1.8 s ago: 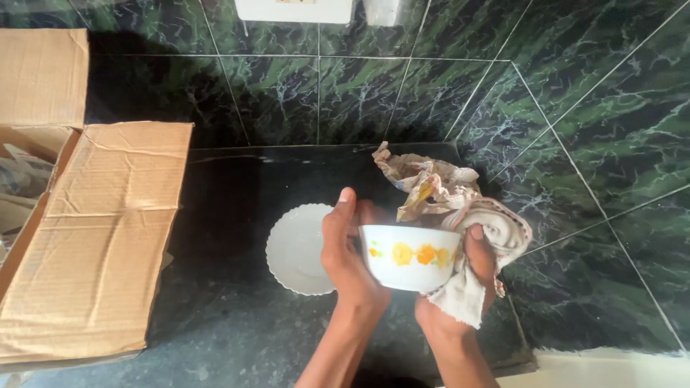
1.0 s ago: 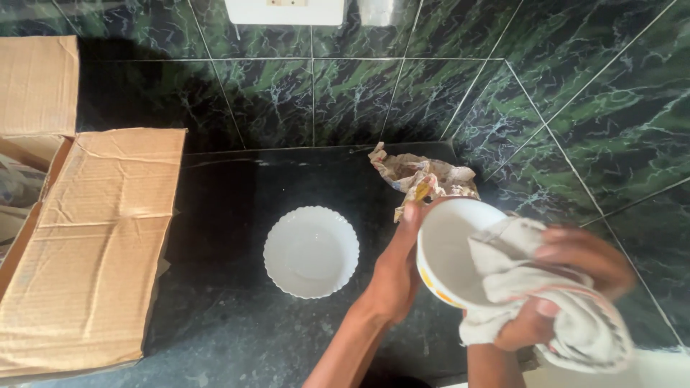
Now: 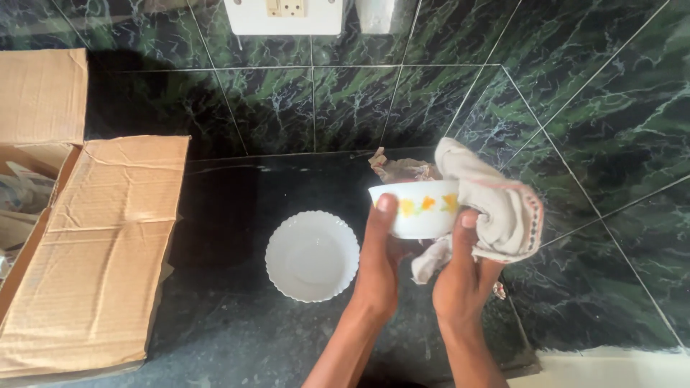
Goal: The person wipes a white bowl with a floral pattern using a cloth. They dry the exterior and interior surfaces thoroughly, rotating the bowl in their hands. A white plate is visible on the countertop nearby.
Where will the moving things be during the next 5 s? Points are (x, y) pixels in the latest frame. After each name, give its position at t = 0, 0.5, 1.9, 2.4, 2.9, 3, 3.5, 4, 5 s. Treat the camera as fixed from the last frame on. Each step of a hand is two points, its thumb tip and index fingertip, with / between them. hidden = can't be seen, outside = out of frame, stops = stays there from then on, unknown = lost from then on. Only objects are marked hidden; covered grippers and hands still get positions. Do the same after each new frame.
white bowl with yellow floral pattern: (416, 209) (397, 209) (437, 211) (410, 211) (381, 202) (381, 208) (380, 205) (380, 219) (376, 207)
off-white cloth with red stitched border: (487, 207) (452, 230) (498, 217) (441, 259) (400, 250) (424, 250) (428, 235) (457, 230) (414, 228)
left hand: (382, 200)/(414, 186) (381, 204)/(385, 182) (441, 225)/(414, 188) (392, 208)/(386, 188) (380, 199)/(360, 177) (361, 208)/(363, 177) (333, 193)/(354, 157) (336, 218)/(367, 183) (357, 196)/(372, 192)
right hand: (465, 219)/(480, 187) (438, 257)/(433, 207) (500, 204)/(494, 172) (418, 234)/(433, 219) (379, 229)/(381, 212) (407, 223)/(412, 206) (408, 218)/(421, 200) (441, 213)/(437, 186) (406, 218)/(418, 186)

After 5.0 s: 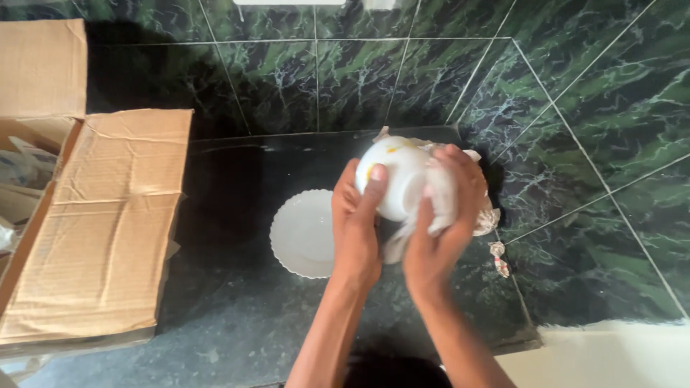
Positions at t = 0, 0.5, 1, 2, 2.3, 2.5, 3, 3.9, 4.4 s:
white bowl with yellow floral pattern: (396, 178) (391, 181) (394, 185) (401, 189) (397, 193) (402, 194) (403, 198) stops
off-white cloth with red stitched border: (433, 199) (430, 182) (408, 206) (436, 232) (418, 244) (408, 248) (432, 255) (424, 262) (421, 265)
left hand: (377, 166)/(392, 164) (369, 174)/(385, 165) (377, 179)/(393, 171) (365, 184)/(386, 168) (363, 190)/(378, 175) (366, 191)/(373, 177) (370, 196)/(385, 182) (368, 193)/(387, 177) (368, 192)/(391, 179)
right hand: (425, 189)/(438, 157) (419, 174)/(442, 127) (398, 218)/(402, 203) (430, 230)/(448, 217) (417, 252)/(434, 227) (410, 255)/(424, 229) (435, 247)/(443, 223) (415, 261)/(429, 213) (414, 261)/(429, 217)

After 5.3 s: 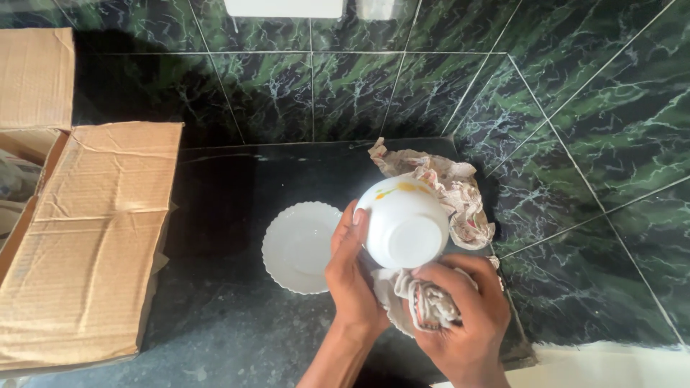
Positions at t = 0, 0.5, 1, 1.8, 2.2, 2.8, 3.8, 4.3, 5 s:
white bowl with yellow floral pattern: (401, 222) (400, 221) (400, 218) (397, 251) (396, 265) (412, 234) (413, 270) (424, 291) (416, 248)
off-white cloth with red stitched border: (418, 299) (415, 297) (417, 290) (399, 261) (445, 268) (420, 274) (456, 270) (491, 301) (463, 237)
left hand: (358, 212)/(383, 201) (358, 212)/(382, 199) (359, 213)/(383, 198) (359, 230)/(375, 264) (323, 223)/(367, 243) (392, 220)/(398, 256) (383, 205)/(381, 263) (368, 227)/(377, 275) (371, 178)/(377, 233)
right hand: (407, 293)/(423, 268) (408, 295)/(416, 262) (407, 279)/(424, 258) (374, 277)/(393, 239) (432, 246)/(425, 229) (411, 264)/(415, 231) (479, 244)/(442, 238) (480, 274)/(482, 246) (477, 206)/(450, 200)

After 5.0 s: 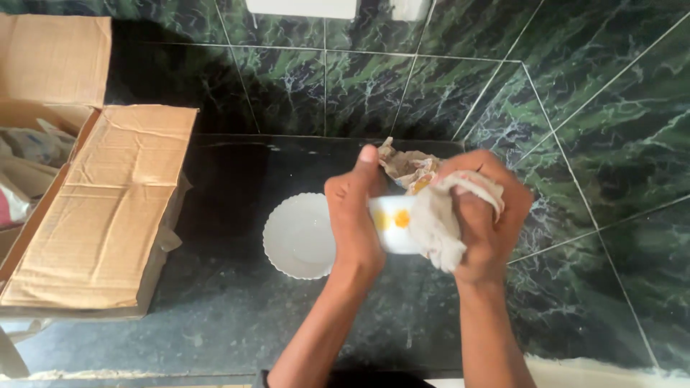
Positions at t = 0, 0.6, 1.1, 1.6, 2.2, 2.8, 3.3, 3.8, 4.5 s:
white bowl with yellow floral pattern: (399, 224) (441, 238) (475, 250) (474, 270) (472, 243) (465, 231) (458, 223) (450, 231) (458, 221)
off-white cloth with red stitched border: (444, 219) (441, 230) (535, 215) (558, 245) (534, 237) (509, 235) (515, 208) (499, 218) (493, 236)
left hand: (365, 155)/(367, 208) (395, 173)/(395, 230) (426, 183)/(431, 235) (392, 198)/(409, 254) (425, 189)/(446, 228) (426, 176)/(433, 215) (396, 178)/(424, 216) (409, 170)/(429, 212) (419, 172)/(427, 214)
right hand: (458, 189)/(438, 184) (448, 209)/(435, 177) (557, 186)/(498, 164) (536, 239)/(496, 218) (543, 212)/(525, 229) (512, 193)/(493, 212) (520, 180)/(466, 154) (446, 196)/(466, 185) (490, 209)/(468, 199)

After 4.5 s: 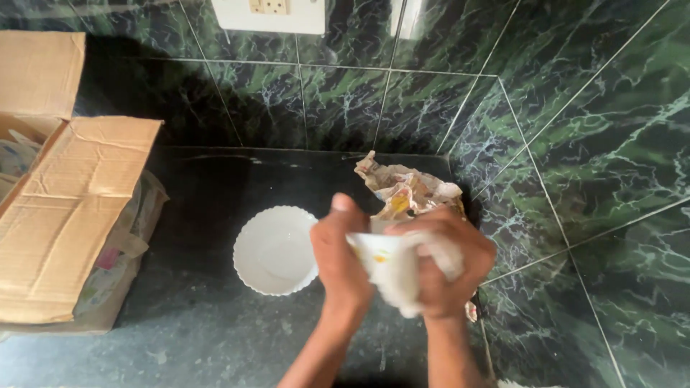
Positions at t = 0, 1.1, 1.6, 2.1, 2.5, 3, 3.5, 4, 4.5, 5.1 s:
white bowl with yellow floral pattern: (379, 253) (362, 227) (351, 230) (356, 250) (356, 250) (371, 235) (364, 255) (355, 247) (331, 242) (344, 244)
off-white cloth with red stitched border: (412, 269) (475, 223) (368, 211) (360, 247) (475, 220) (342, 247) (375, 288) (428, 239) (411, 241) (340, 269)
left hand: (340, 204)/(353, 245) (312, 201)/(375, 182) (324, 207)/(353, 190) (320, 216)/(362, 214) (316, 199)/(370, 200) (310, 206)/(343, 193) (343, 232)/(375, 225) (311, 208)/(360, 201) (318, 219)/(344, 205) (313, 209)/(348, 212)
right hand: (403, 243)/(394, 230) (506, 218)/(490, 198) (352, 242)/(360, 215) (315, 299)/(326, 261) (576, 230)/(514, 216) (311, 297)/(341, 227) (348, 291)/(366, 264) (473, 226)/(431, 205) (426, 236)/(419, 216) (353, 295)/(347, 292)

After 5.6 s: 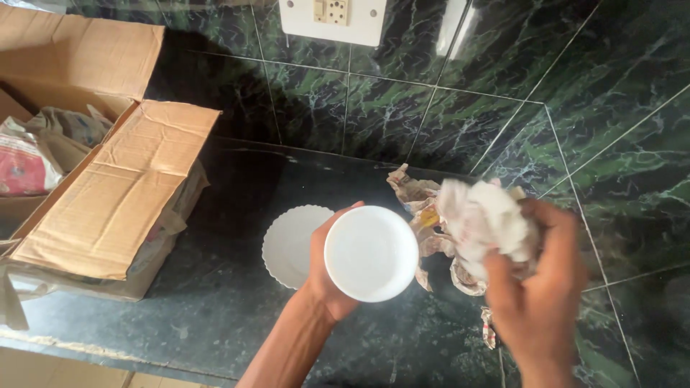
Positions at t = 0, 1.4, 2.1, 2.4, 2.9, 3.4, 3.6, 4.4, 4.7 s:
white bowl with yellow floral pattern: (371, 253) (364, 246) (351, 245) (356, 253) (360, 265) stops
off-white cloth with red stitched border: (485, 226) (416, 210) (372, 220) (374, 240) (469, 275) (412, 253) (362, 261) (450, 265) (417, 266)
left hand: (355, 205)/(391, 218) (339, 220)/(381, 218) (326, 227)/(341, 214) (325, 233)/(352, 219) (333, 219)/(374, 227) (328, 220)/(360, 234) (333, 223)/(365, 232) (325, 226)/(357, 237) (333, 225)/(362, 235)
right hand: (496, 247)/(522, 208) (439, 237)/(417, 215) (391, 233)/(375, 214) (361, 242)/(358, 262) (471, 299)/(456, 287) (403, 276)/(413, 247) (370, 301)/(382, 264) (474, 252)/(471, 241) (430, 293)/(429, 253)

